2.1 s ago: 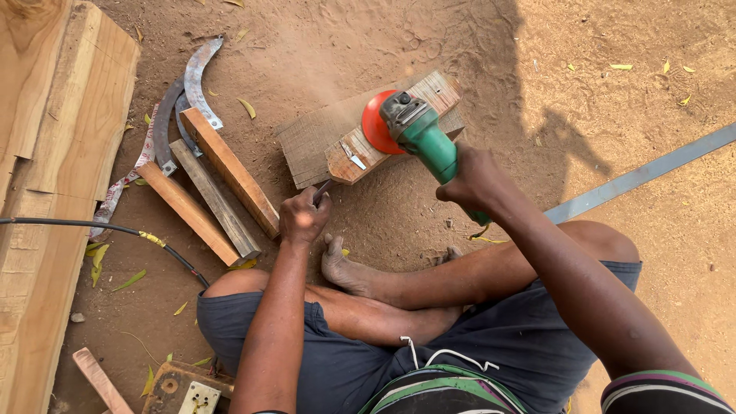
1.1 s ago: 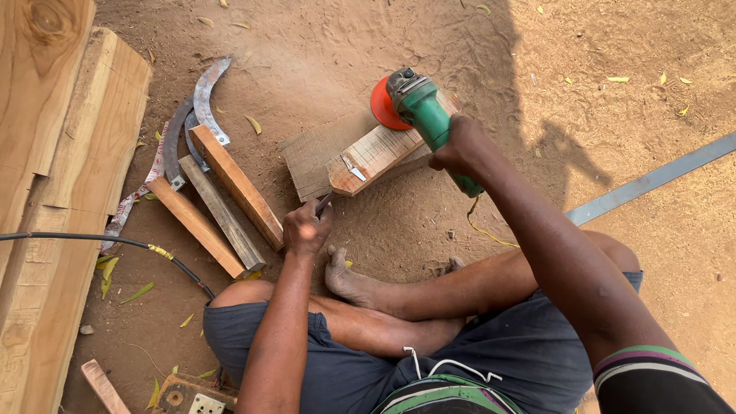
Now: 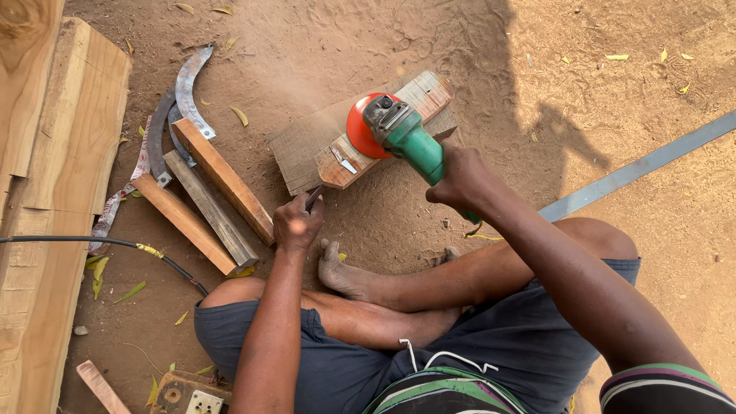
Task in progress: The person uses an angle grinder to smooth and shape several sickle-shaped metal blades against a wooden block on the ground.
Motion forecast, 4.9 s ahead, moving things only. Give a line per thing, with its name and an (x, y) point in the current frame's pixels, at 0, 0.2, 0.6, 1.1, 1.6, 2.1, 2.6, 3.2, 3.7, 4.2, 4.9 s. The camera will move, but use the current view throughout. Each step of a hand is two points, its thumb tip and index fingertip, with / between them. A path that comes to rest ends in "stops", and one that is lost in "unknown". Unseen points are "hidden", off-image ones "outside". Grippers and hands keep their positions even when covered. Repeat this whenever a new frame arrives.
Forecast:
green angle grinder with orange disc: (413, 145) (454, 119) (480, 95) (479, 121) (472, 101) (434, 143) (486, 96) (413, 137) (444, 85) (490, 129) (401, 156)
sickle blade on pale wooden base: (352, 155) (370, 142) (377, 130) (375, 136) (378, 131) (359, 146) (378, 134) (353, 152) (371, 136) (376, 129) (396, 101)
left hand: (316, 199)/(313, 201) (317, 198)/(314, 199) (314, 197)/(310, 199) (316, 200)/(312, 203) (312, 197)/(311, 202) (314, 196)/(310, 202) (315, 200)/(310, 203) (316, 196)/(310, 199) (314, 199)/(307, 203) (323, 191)/(312, 205) (335, 181)/(328, 193)
right hand: (435, 197)/(440, 163) (467, 172)/(480, 142) (486, 140)/(503, 127) (488, 167)/(496, 150) (473, 149)/(492, 134) (446, 198)/(457, 172) (487, 145)/(506, 126) (435, 186)/(438, 164) (452, 135)/(470, 114) (494, 172)/(506, 159) (424, 207)/(431, 177)

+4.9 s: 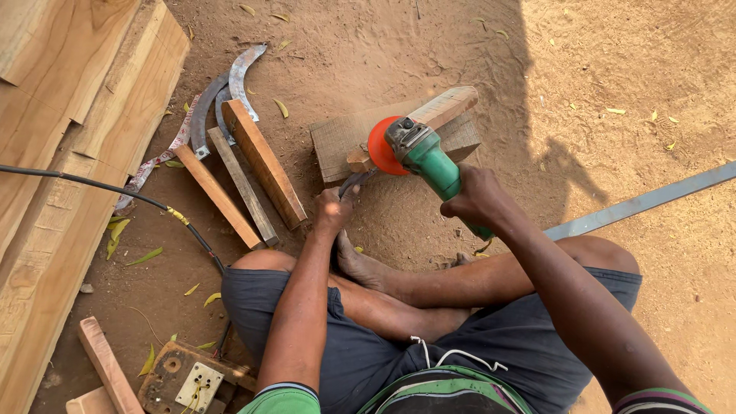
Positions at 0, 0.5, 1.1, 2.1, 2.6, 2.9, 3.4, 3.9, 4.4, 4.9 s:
green angle grinder with orange disc: (430, 162) (496, 130) (518, 140) (439, 156) (485, 127) (511, 121) (467, 167) (436, 149) (495, 116) (446, 165)
sickle blade on pale wooden base: (428, 116) (406, 133) (419, 131) (444, 124) (414, 155) (423, 138) (404, 144) (393, 154) (425, 131) (393, 151)
left hand: (362, 180)/(351, 192) (358, 192)/(352, 197) (350, 190)/(340, 199) (355, 202)/(355, 202) (352, 207)/(350, 203) (345, 200)/(343, 197) (349, 190)/(341, 184) (346, 191)/(339, 187) (349, 193)/(336, 195) (338, 198)/(334, 192)
right hand: (446, 210)/(454, 186) (500, 177)/(515, 160) (518, 172)/(522, 169) (472, 195)/(468, 174) (500, 166)/(510, 151) (511, 156)/(522, 151) (470, 210)/(480, 195) (441, 192)/(451, 176) (486, 155)/(507, 145) (457, 209)/(464, 185)

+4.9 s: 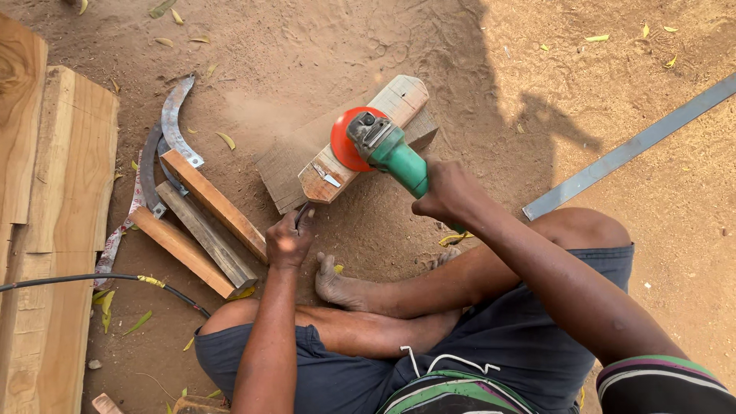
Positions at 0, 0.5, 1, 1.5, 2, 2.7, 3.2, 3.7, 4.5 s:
green angle grinder with orange disc: (401, 161) (440, 87) (469, 143) (474, 119) (471, 112) (484, 110) (493, 109) (508, 105) (519, 99)
sickle blade on pale wooden base: (333, 168) (359, 142) (360, 136) (296, 141) (19, 406) outside outside stops
sickle blade on thick orange-brown wooden base: (214, 202) (214, 202) (214, 202) (214, 202) (214, 202) (214, 202) (214, 202) (206, 190) (376, 139)
left hand: (308, 215)/(303, 209) (301, 222)/(299, 211) (303, 210)/(294, 209) (258, 191)/(257, 219) outside outside outside (246, 193)/(224, 209) (320, 136)/(304, 138)
right hand: (422, 207)/(427, 176) (450, 130)/(466, 111) (468, 177)/(469, 169) (464, 151)/(461, 147) (462, 139)/(459, 128) (318, 250)/(294, 281) (486, 131)/(485, 119) (501, 141)/(502, 134) (502, 137)/(504, 126)

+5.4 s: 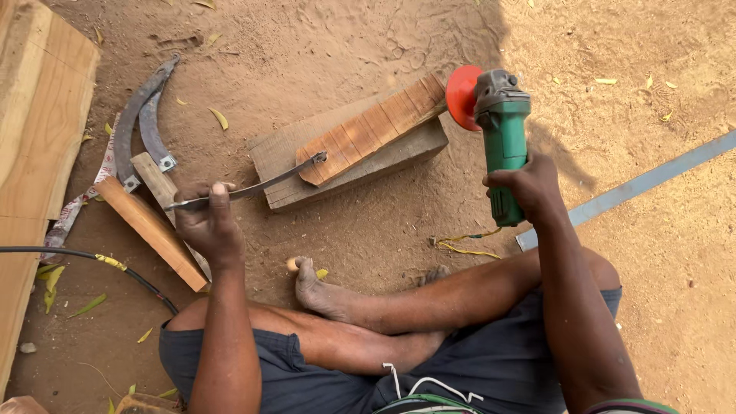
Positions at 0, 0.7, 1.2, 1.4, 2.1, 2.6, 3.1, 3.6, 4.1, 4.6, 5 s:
green angle grinder with orange disc: (504, 136) (402, 141) (452, 118) (479, 106) (464, 120) (476, 139) (443, 153) (373, 141) (358, 137) (391, 133) (451, 109)
sickle blade on thick orange-brown wooden base: (370, 130) (341, 160) (354, 149) (360, 144) (357, 148) (355, 150) (344, 160) (338, 169) (329, 168) (343, 157) (350, 146)
left hand: (216, 181)/(210, 187) (237, 175)/(246, 195) (215, 170)/(222, 197) (215, 173)/(222, 198) (218, 178)/(223, 200) (222, 174)/(227, 204) (226, 177)/(238, 198) (228, 173)/(240, 194) (233, 167)/(244, 188) (230, 168)/(240, 188) (227, 174)/(236, 196)
right hand: (489, 179)/(499, 164) (408, 190)/(419, 162) (449, 167)/(474, 139) (470, 149)/(498, 129) (460, 166)/(483, 140) (467, 182)/(488, 160) (443, 200)/(458, 169) (383, 187)/(397, 160) (376, 180)/(381, 152) (407, 181)/(413, 153) (450, 153)/(468, 127)

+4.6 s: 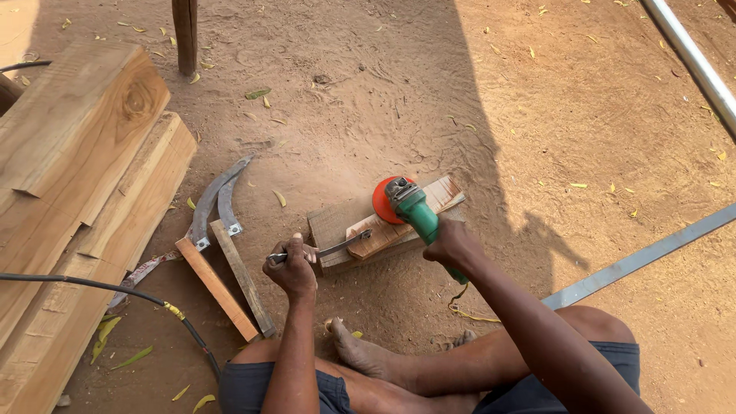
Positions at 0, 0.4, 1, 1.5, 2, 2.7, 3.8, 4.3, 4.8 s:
green angle grinder with orange disc: (420, 216) (466, 201) (405, 217) (436, 211) (480, 193) (435, 225) (448, 243) (415, 275) (446, 218)
sickle blade on thick orange-brown wooden base: (389, 228) (394, 221) (382, 230) (386, 229) (402, 218) (382, 222) (388, 214) (405, 208) (391, 220)
left hand: (295, 234)/(301, 251) (291, 239)/(296, 258) (305, 236)/(311, 253) (286, 247)/(292, 260) (284, 251)/(291, 262) (284, 246)/(293, 257) (297, 228)/(309, 251) stops
right hand: (434, 255)/(437, 233) (467, 234)/(480, 215) (415, 254)/(426, 231) (444, 252)/(455, 229) (474, 226)/(492, 213) (448, 264)/(454, 243) (458, 279)/(461, 258) (436, 317)/(437, 290) (449, 259)/(461, 240)

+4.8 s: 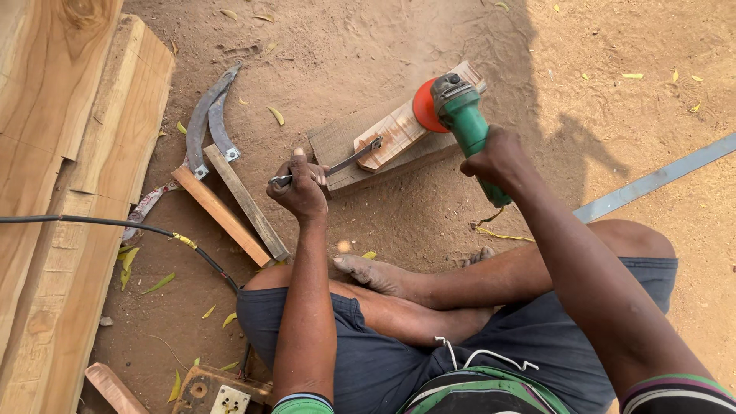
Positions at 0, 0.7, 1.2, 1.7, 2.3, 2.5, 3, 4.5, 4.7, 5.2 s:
green angle grinder with orange disc: (466, 124) (448, 134) (458, 176) (450, 179) (462, 158) (468, 145) (502, 113) (484, 107) (435, 143) (485, 129)
sickle blade on thick orange-brown wooden base: (400, 130) (389, 136) (415, 115) (414, 115) (407, 112) (400, 126) (414, 120) (405, 127) (379, 143) (388, 134)
left hand: (295, 149)/(314, 174) (296, 151)/(313, 176) (296, 148)/(316, 172) (300, 145)/(319, 173) (296, 149)/(315, 175) (294, 151)/(312, 175) (288, 154)/(297, 182) (286, 153)/(295, 179) (285, 155)/(296, 177) (262, 158)/(272, 178)
right hand: (468, 171)/(482, 149) (454, 184)/(469, 160) (470, 217)/(478, 191) (463, 227)/(470, 203) (475, 202)/(487, 180) (478, 194)/(491, 168) (505, 161)/(523, 142) (484, 153)/(500, 132) (452, 188)/(460, 165) (488, 169)/(502, 150)

